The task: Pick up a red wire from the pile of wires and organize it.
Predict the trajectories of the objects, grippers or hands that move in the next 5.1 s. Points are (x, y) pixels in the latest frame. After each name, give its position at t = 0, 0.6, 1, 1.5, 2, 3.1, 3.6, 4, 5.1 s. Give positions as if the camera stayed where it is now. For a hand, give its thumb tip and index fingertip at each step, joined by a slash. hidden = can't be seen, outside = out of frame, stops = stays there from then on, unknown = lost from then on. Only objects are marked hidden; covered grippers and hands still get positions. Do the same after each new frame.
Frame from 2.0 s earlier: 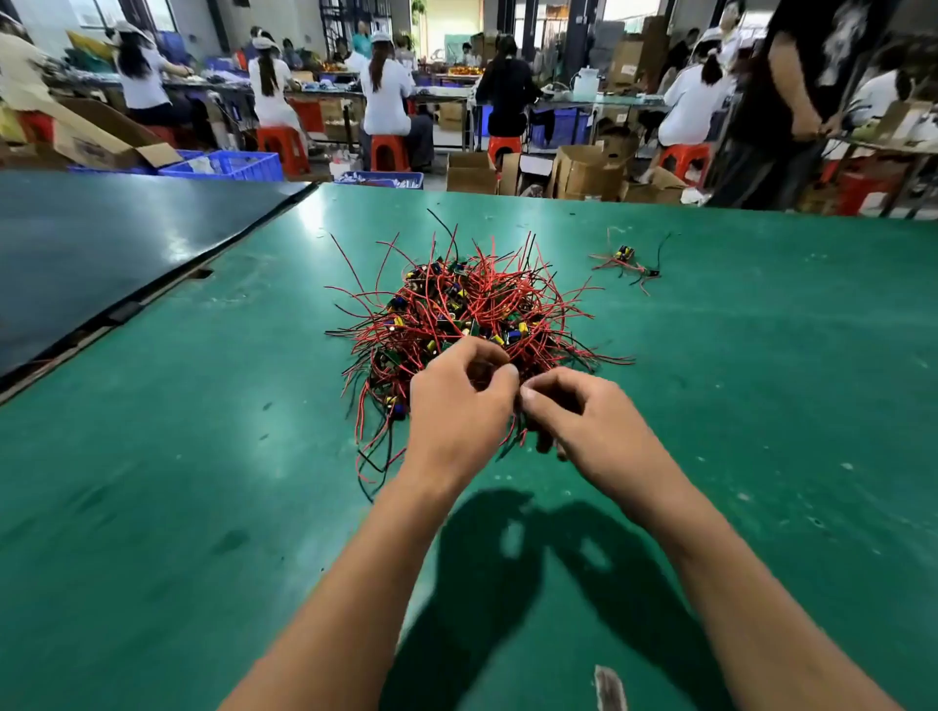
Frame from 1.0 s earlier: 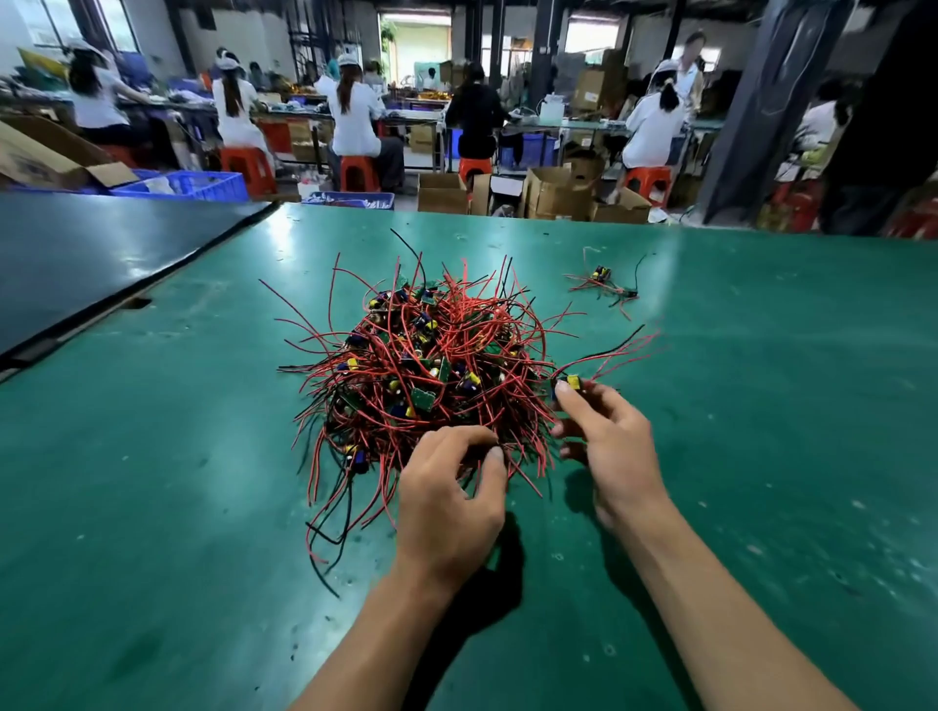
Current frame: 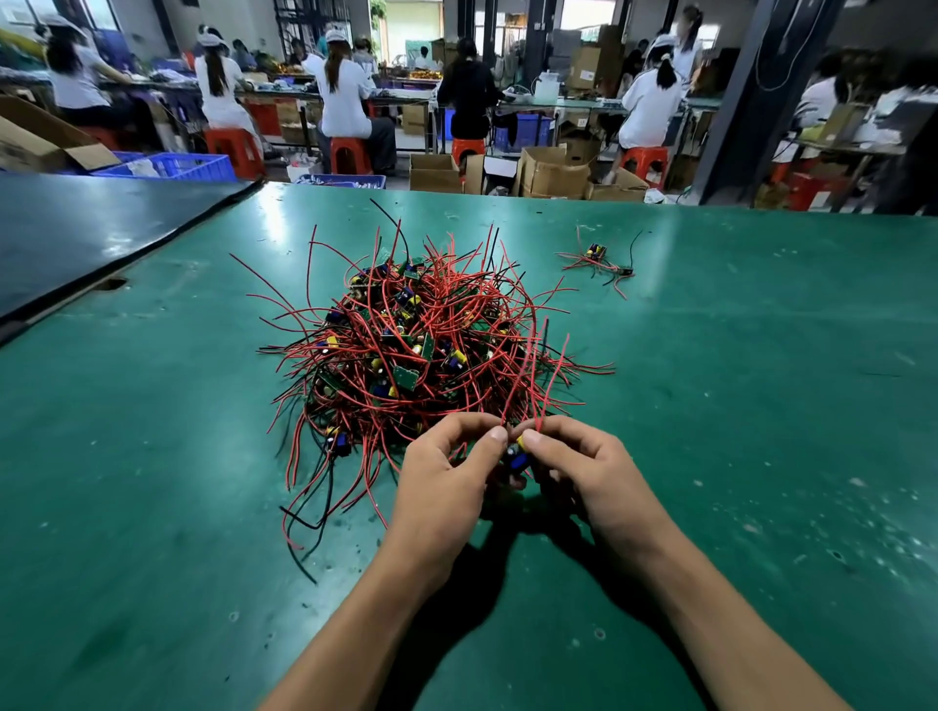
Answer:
small circuit module with red wires: (517, 454) (542, 434) (542, 461) (537, 462) (521, 482) (515, 496) (517, 500) stops
left hand: (502, 432)/(509, 430) (526, 428)/(531, 444) (539, 461)/(540, 454) (536, 475)/(533, 456) (522, 462)/(527, 467) (528, 471)/(542, 481) (532, 475)/(544, 488) (538, 466)/(551, 485) (540, 466)/(555, 479)
right hand: (515, 436)/(508, 439) (543, 418)/(523, 417) (534, 432)/(516, 432) (550, 417)/(534, 419) (517, 442)/(518, 455) (537, 435)/(530, 437) (562, 409)/(552, 421) (536, 432)/(538, 456) (555, 414)/(542, 435)

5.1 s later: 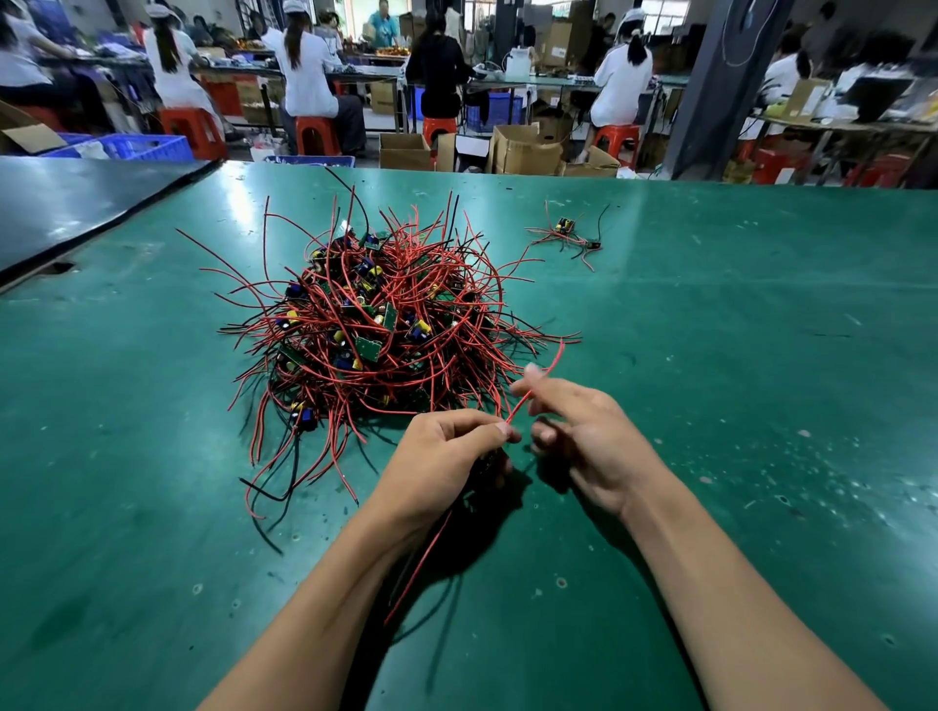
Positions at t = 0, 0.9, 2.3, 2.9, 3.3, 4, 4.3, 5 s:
small circuit module with red wires: (488, 463) (497, 471) (500, 362) (512, 419) (527, 441) (494, 459) (498, 471) (489, 465)
left hand: (505, 426)/(519, 438) (519, 442)/(527, 464) (478, 377)/(472, 360) (508, 409)/(508, 413) (521, 435)/(530, 425) (506, 434)/(507, 443) (515, 450)/(515, 453) (512, 428)/(519, 447)
right hand: (518, 377)/(507, 398) (574, 349)/(566, 380) (518, 360)/(500, 383) (506, 390)/(503, 397) (506, 396)/(497, 392) (495, 405)/(496, 423) (518, 384)/(529, 403) (495, 400)/(489, 419)

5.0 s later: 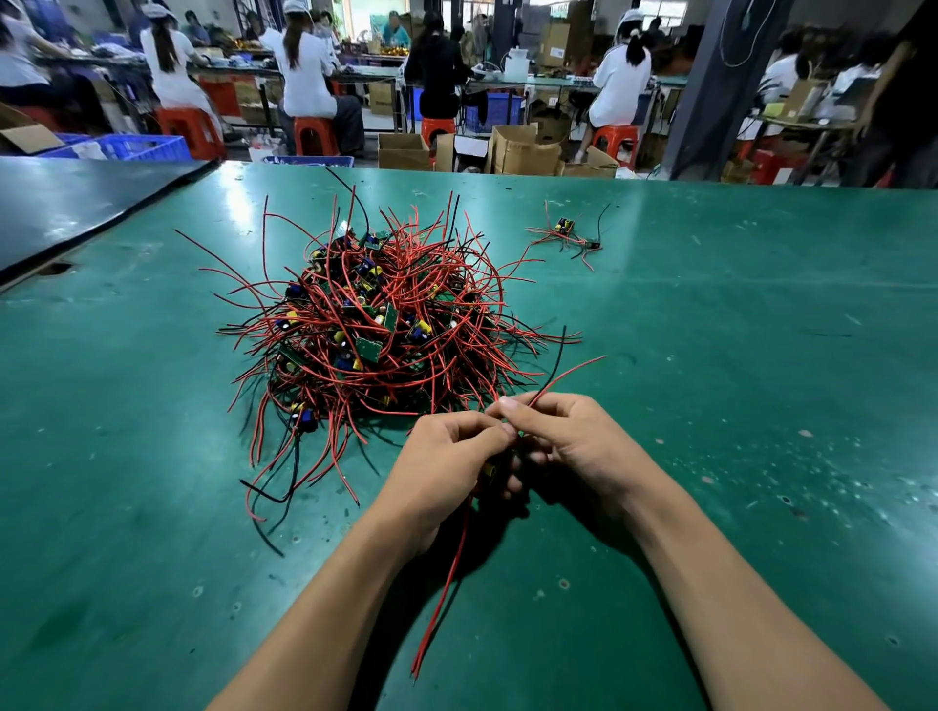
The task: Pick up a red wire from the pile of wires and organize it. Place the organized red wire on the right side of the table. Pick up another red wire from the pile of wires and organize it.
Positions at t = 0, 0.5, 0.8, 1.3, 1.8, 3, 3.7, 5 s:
small circuit module with red wires: (491, 468) (501, 477) (501, 478) (499, 472) (501, 476) (595, 397) (660, 424) (660, 424)
left hand: (514, 430)/(521, 450) (520, 439)/(521, 460) (521, 440)/(522, 463) (511, 433)/(518, 452) (514, 440)/(519, 455) (471, 386)/(491, 392) (477, 420)/(484, 402) (485, 404)/(493, 398)
right hand: (497, 402)/(491, 421) (544, 362)/(550, 403) (575, 354)/(557, 387) (560, 351)/(536, 381) (544, 373)/(538, 400) (565, 385)/(577, 382) (510, 416)/(515, 393) (497, 416)/(499, 393)

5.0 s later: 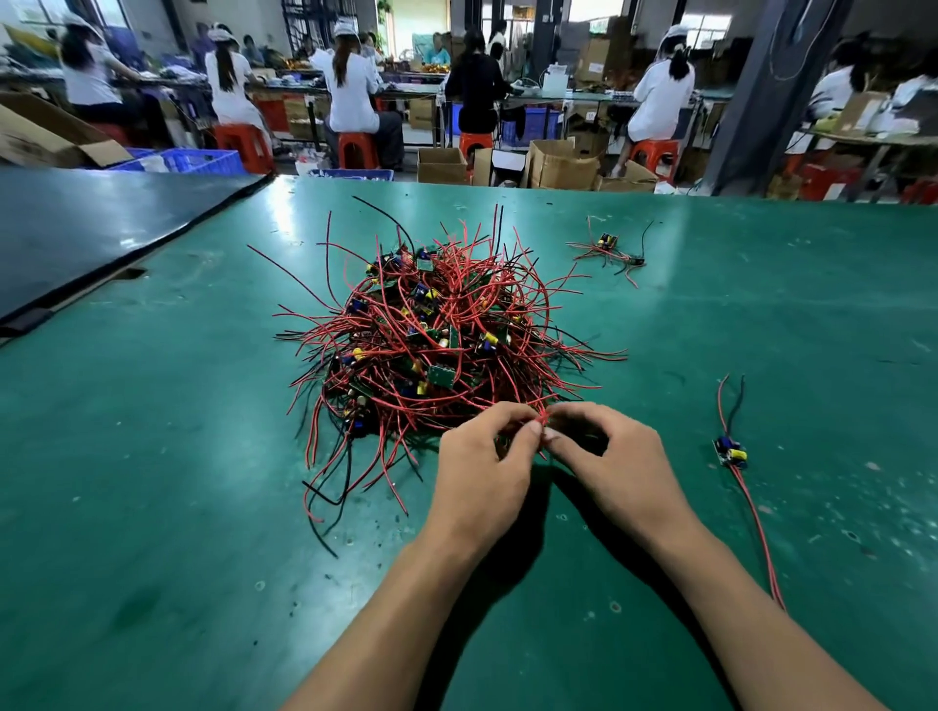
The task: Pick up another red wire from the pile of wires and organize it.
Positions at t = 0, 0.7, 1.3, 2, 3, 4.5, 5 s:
small circuit module with red wires: (440, 375) (462, 376) (499, 403) (571, 439) (572, 454) (563, 491) (565, 490)
left hand: (535, 421)/(544, 416) (456, 372)/(460, 387) (494, 392)/(502, 405) (547, 425)/(559, 440) (559, 471)/(562, 445) (572, 459)/(581, 476) (570, 462)/(580, 475)
right hand: (545, 433)/(547, 410) (540, 431)/(540, 408) (570, 413)/(551, 398) (568, 415)/(549, 416) (568, 415)/(553, 431) (586, 403)/(582, 411) (625, 372)/(618, 389)

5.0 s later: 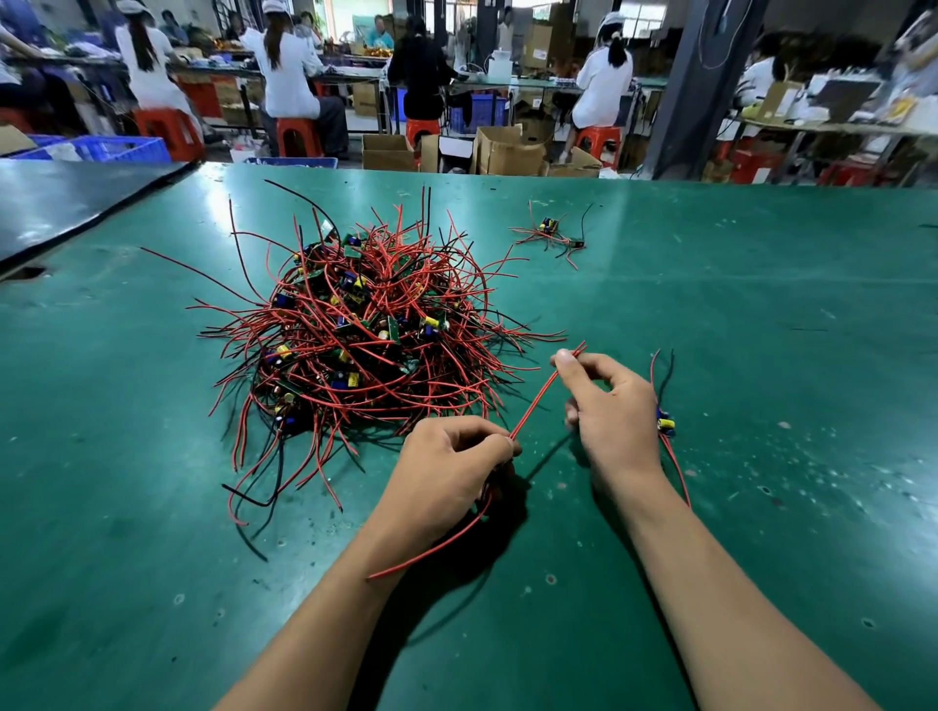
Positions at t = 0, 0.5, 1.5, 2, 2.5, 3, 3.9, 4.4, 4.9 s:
small circuit module with red wires: (495, 469) (487, 465) (494, 472) (493, 466) (479, 411) (495, 369) (520, 431) (509, 455) (491, 448)
left hand: (506, 442)/(517, 454) (500, 435)/(511, 452) (509, 449)/(517, 469) (508, 437)/(514, 449) (484, 376)/(477, 376) (492, 389)/(484, 370) (520, 436)/(513, 428) (513, 436)/(520, 441) (498, 423)/(511, 430)
right hand: (558, 351)/(552, 369) (508, 393)/(513, 419) (574, 349)/(563, 378) (620, 322)/(571, 360) (455, 448)/(465, 435) (509, 355)/(496, 402) (499, 385)/(501, 407) (486, 401)/(514, 417) (486, 409)/(474, 410)

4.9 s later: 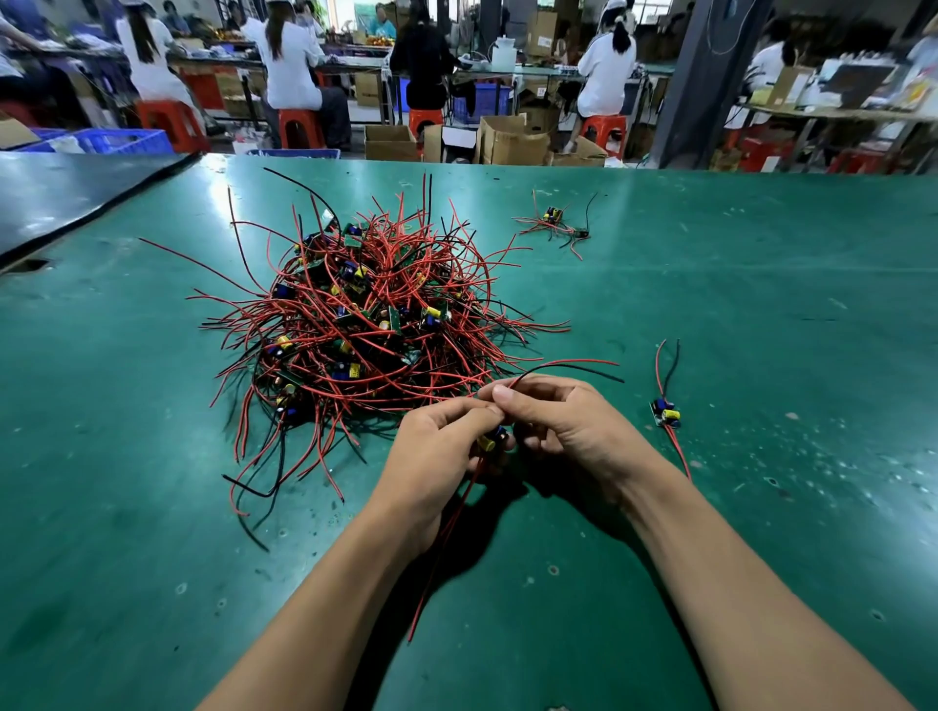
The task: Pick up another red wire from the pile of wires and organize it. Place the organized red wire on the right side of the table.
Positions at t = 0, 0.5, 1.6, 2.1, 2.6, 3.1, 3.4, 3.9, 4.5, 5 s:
small circuit module with red wires: (492, 438) (492, 441) (489, 455) (497, 467) (479, 449) (490, 466) (495, 484) (523, 435) (610, 380) (607, 404)
left hand: (499, 412)/(512, 420) (509, 416)/(512, 426) (506, 417)/(514, 434) (522, 431)/(529, 445) (499, 413)/(508, 430) (520, 439)/(526, 456) (528, 450)/(531, 472) (470, 369)/(520, 408) (465, 372)/(515, 402) (449, 370)/(487, 396)
right hand: (487, 398)/(475, 400) (521, 357)/(523, 372) (507, 385)/(508, 402) (555, 345)/(560, 379) (501, 386)/(490, 401) (558, 343)/(559, 373) (554, 344)/(561, 384) (564, 319)/(549, 377) (581, 371)/(592, 375) (509, 406)/(517, 378)

